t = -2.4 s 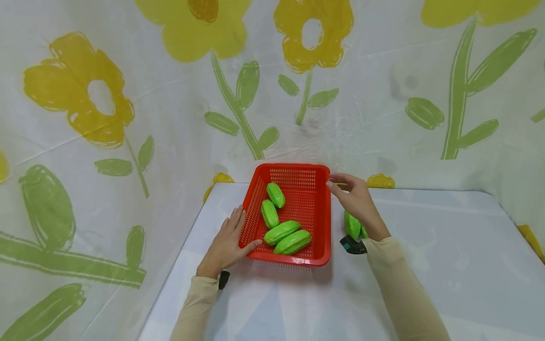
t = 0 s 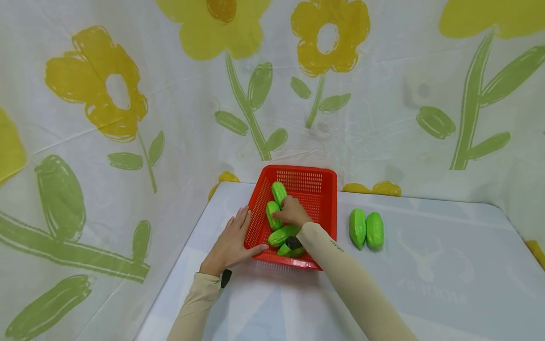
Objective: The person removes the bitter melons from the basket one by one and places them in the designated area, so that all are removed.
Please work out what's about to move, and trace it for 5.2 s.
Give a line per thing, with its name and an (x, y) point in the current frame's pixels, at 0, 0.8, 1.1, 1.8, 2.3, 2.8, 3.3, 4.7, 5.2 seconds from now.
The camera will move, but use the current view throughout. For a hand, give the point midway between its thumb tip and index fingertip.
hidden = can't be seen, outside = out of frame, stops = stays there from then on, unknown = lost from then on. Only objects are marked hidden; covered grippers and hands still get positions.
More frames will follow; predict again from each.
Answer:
green bitter melon: (273, 215) (274, 214) (274, 213) (275, 207) (284, 205) (296, 203) (317, 203) (367, 210) (381, 212)
right hand: (274, 213) (273, 217) (274, 212) (276, 204) (286, 203) (299, 202) (322, 202) (375, 211) (390, 214)

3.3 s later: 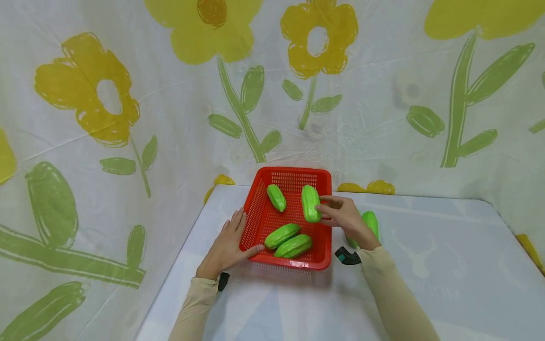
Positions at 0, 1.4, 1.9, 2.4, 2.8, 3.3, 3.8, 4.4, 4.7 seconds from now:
green bitter melon: (311, 204) (361, 209) (375, 210) (383, 212) (385, 216) (389, 220) (390, 224) (390, 226) (389, 228)
right hand: (316, 202) (369, 210) (383, 213) (390, 216) (391, 219) (394, 222) (395, 227) (396, 230) (396, 232)

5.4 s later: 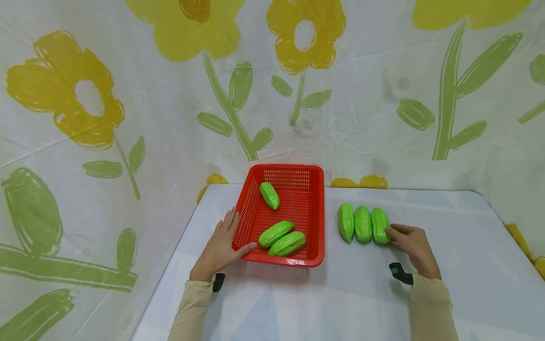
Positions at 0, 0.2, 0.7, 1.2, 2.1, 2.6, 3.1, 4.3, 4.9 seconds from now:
right hand: (389, 228) (389, 228) (387, 229) (389, 228) (395, 210) (365, 179) (319, 174) (274, 211) (275, 224)

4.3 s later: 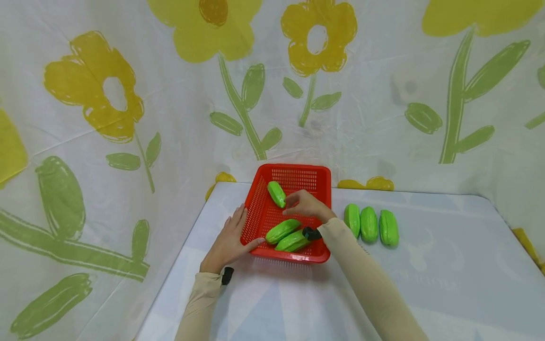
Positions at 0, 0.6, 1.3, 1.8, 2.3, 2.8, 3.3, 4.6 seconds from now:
green bitter melon: (283, 231) (281, 231) (281, 231) (279, 228) (277, 221) (278, 212) (283, 207) (310, 197)
right hand: (282, 208) (282, 222) (282, 227) (281, 226) (279, 220) (280, 213) (286, 207) (317, 196)

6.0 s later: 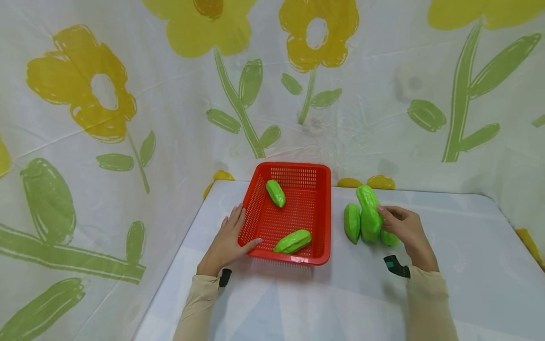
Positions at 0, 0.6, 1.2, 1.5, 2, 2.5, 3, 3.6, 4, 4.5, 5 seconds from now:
green bitter melon: (370, 207) (392, 212) (402, 216) (405, 220) (407, 226) (408, 228) (406, 230) stops
right hand: (378, 207) (401, 213) (412, 218) (416, 222) (420, 226) (421, 230) (421, 231) (417, 232) (415, 232) (426, 228) (429, 221)

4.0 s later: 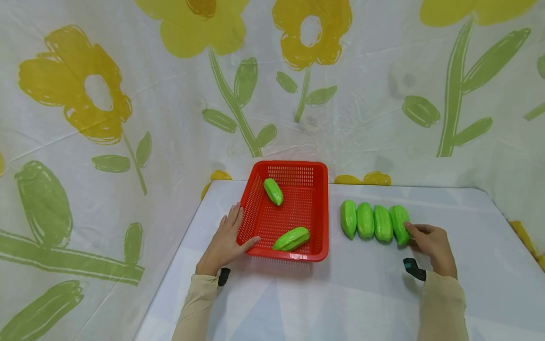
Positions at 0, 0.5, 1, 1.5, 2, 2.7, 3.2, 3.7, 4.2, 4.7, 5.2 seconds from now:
right hand: (412, 226) (422, 222) (425, 216) (414, 204) (368, 180) (302, 162) (287, 172) (279, 182) (278, 190) (277, 193) (276, 195)

